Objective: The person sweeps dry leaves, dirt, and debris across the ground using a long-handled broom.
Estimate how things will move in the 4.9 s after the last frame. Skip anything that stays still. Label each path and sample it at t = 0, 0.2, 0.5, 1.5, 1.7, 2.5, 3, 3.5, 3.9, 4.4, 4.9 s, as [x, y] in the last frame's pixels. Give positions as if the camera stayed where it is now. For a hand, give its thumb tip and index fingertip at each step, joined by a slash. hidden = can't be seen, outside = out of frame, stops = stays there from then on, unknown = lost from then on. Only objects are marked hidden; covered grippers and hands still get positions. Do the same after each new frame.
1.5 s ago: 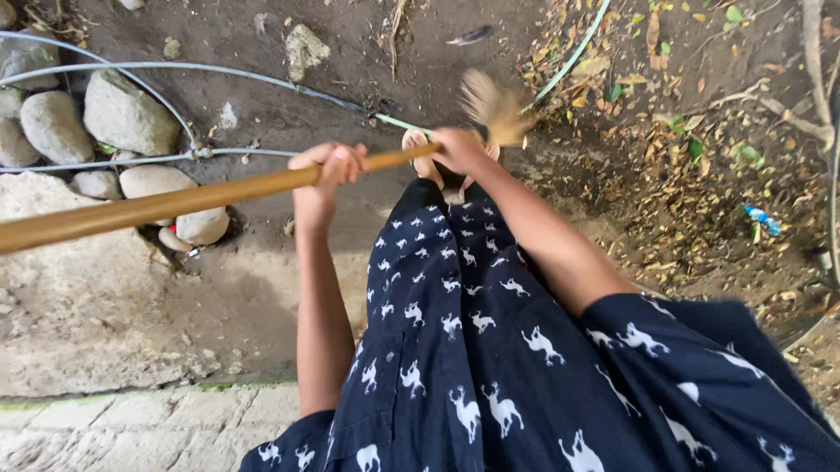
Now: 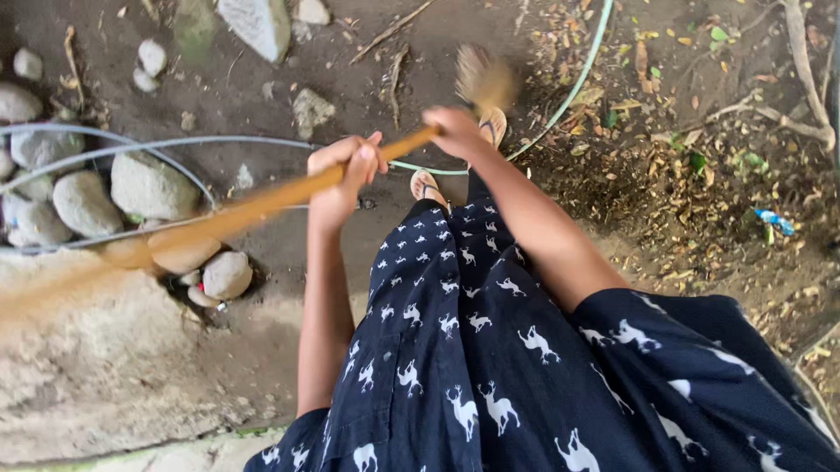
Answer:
long-handled straw broom: [367, 160] [373, 137] [363, 66] [411, 26] [428, 24] outside outside outside outside outside outside
left hand: [367, 146]/[370, 173] [414, 107]/[413, 134] outside/[339, 55] outside outside outside outside outside outside outside outside
right hand: [429, 136]/[430, 127] [487, 142]/[486, 133] [428, 69]/[430, 73] [414, 12]/[429, 13] [482, 39]/[484, 30] outside outside outside outside outside outside

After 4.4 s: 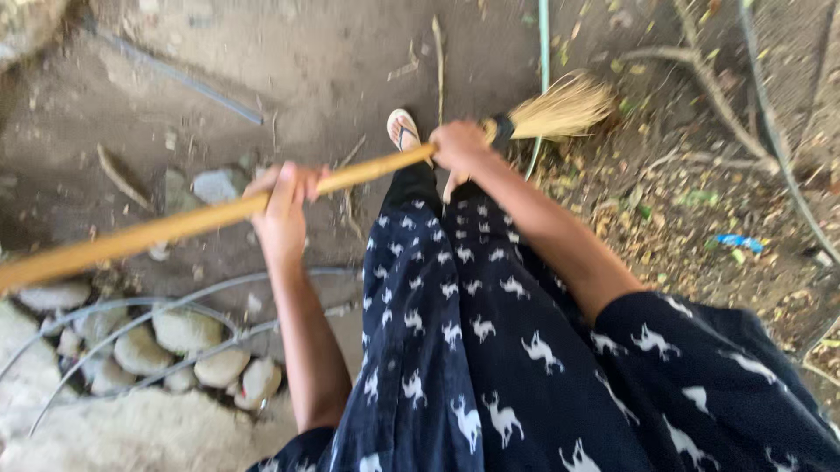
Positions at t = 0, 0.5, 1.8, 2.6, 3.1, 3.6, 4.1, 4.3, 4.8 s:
long-handled straw broom: [341, 178] [319, 85] [399, 30] [516, 83] [505, 106] [498, 171] [458, 205] [412, 187] [291, 162]
left hand: [290, 167]/[298, 194] [275, 54]/[292, 70] outside [543, 58]/[520, 75] [534, 91]/[509, 106] [519, 188]/[497, 200] [456, 233]/[440, 247] [389, 213]/[379, 225] [252, 199]/[250, 204]
right hand: [443, 149]/[440, 145] [398, 77]/[396, 67] [506, 106]/[513, 102] [573, 124]/[574, 120] [547, 136]/[551, 134] [536, 181]/[539, 174] [511, 207]/[513, 197] [479, 189]/[482, 184] [382, 166]/[383, 160]

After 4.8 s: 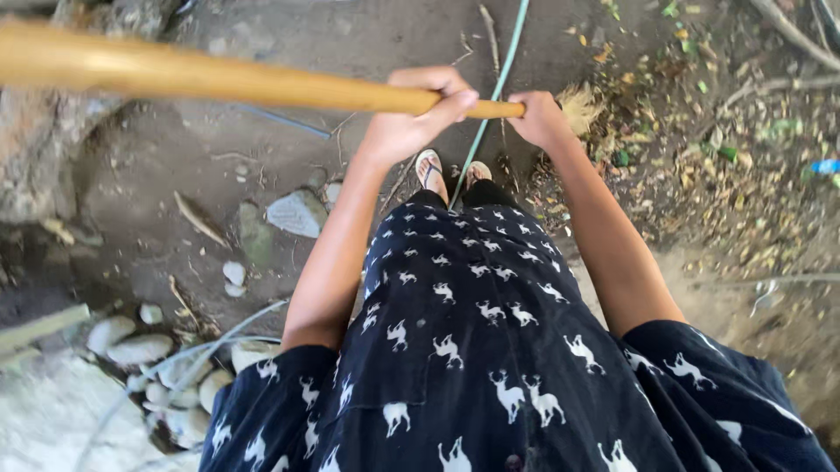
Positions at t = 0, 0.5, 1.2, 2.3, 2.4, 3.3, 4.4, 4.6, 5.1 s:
long-handled straw broom: [446, 104] [503, 92] [577, 86] outside outside outside outside outside outside
left hand: [471, 98]/[461, 109] [552, 72]/[535, 99] [658, 44]/[650, 71] outside outside outside outside outside outside
right hand: [509, 116]/[509, 111] [557, 112]/[560, 107] [572, 76]/[586, 83] [613, 70]/[619, 61] [638, 84]/[645, 85] outside outside outside outside

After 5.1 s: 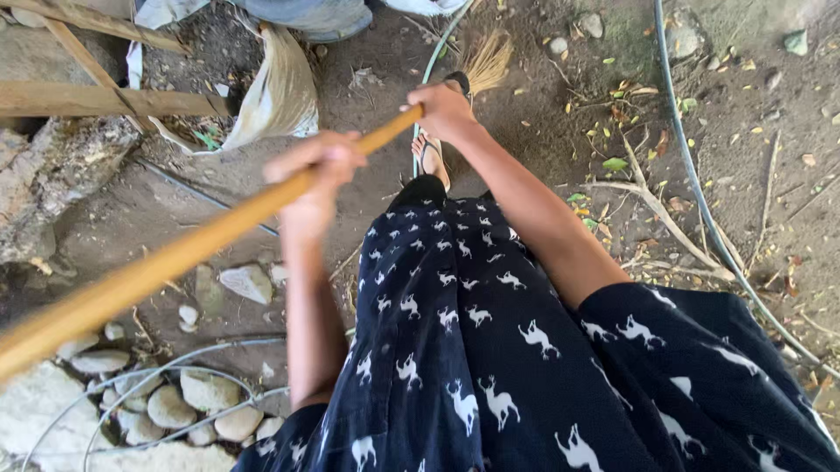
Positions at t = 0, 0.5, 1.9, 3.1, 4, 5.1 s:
long-handled straw broom: [365, 147] [346, 132] [313, 133] [363, 199] [389, 208] [389, 76]
left hand: [346, 159]/[348, 183] [303, 104]/[311, 133] [267, 137]/[273, 152] [331, 197]/[329, 218] [365, 217]/[368, 238] [367, 40]/[375, 66]
right hand: [405, 112]/[419, 116] [431, 125]/[432, 123] [355, 106]/[368, 111] [412, 175]/[410, 168] [459, 179]/[457, 172] [453, 84]/[458, 75]

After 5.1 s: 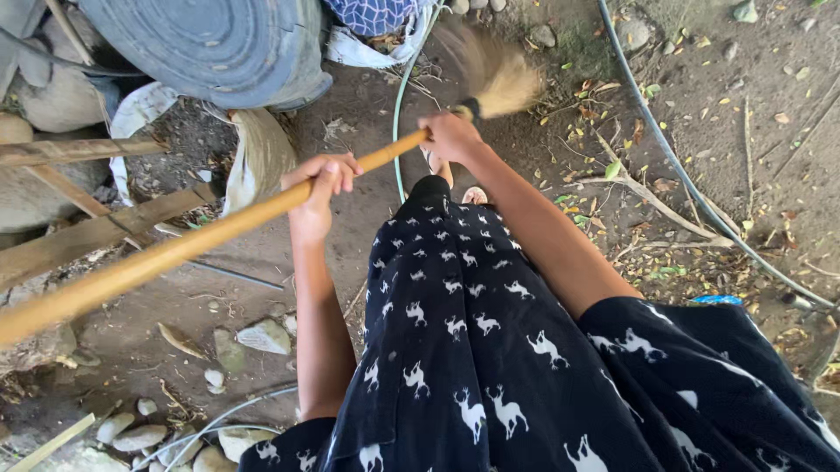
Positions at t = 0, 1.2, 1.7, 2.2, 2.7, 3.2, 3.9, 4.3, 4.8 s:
long-handled straw broom: [362, 164] [509, 162] [542, 177] [499, 183] [534, 184] [517, 163] [420, 109] [443, 81] outside
left hand: [336, 163]/[348, 180] [529, 142]/[535, 152] [592, 169]/[581, 184] [550, 203]/[543, 202] [549, 164]/[541, 183] [581, 192]/[571, 211] [440, 116]/[433, 142] [444, 33]/[437, 62] outside
right hand: [423, 144]/[426, 134] [574, 178]/[569, 174] [560, 166]/[556, 158] [512, 150]/[510, 141] [596, 206]/[598, 202] [512, 126]/[515, 114] [448, 84]/[452, 66] [520, 115]/[529, 106] outside

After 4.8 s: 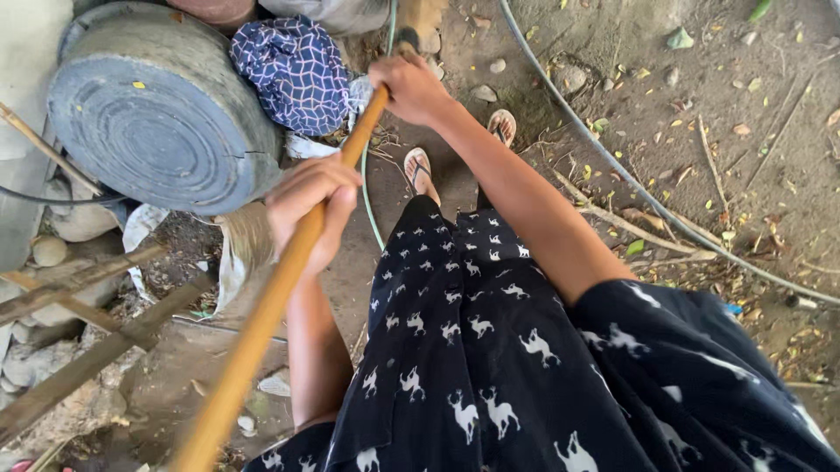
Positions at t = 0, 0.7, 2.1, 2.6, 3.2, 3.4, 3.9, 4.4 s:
long-handled straw broom: [349, 157] [378, 136] [480, 204] [489, 287] [574, 380] [537, 356] [691, 391] [599, 362]
left hand: [350, 184]/[347, 197] [373, 140]/[378, 163] [489, 200]/[474, 209] [506, 392]/[493, 382] [616, 467]/[605, 464] [553, 453]/[548, 448] outside [628, 450]/[622, 443]
right hand: [386, 96]/[386, 90] [402, 109]/[403, 95] [526, 259]/[535, 259] [441, 330]/[445, 326] [548, 354]/[546, 359] [488, 364]/[482, 369] [623, 359]/[624, 363] [520, 351]/[519, 355]

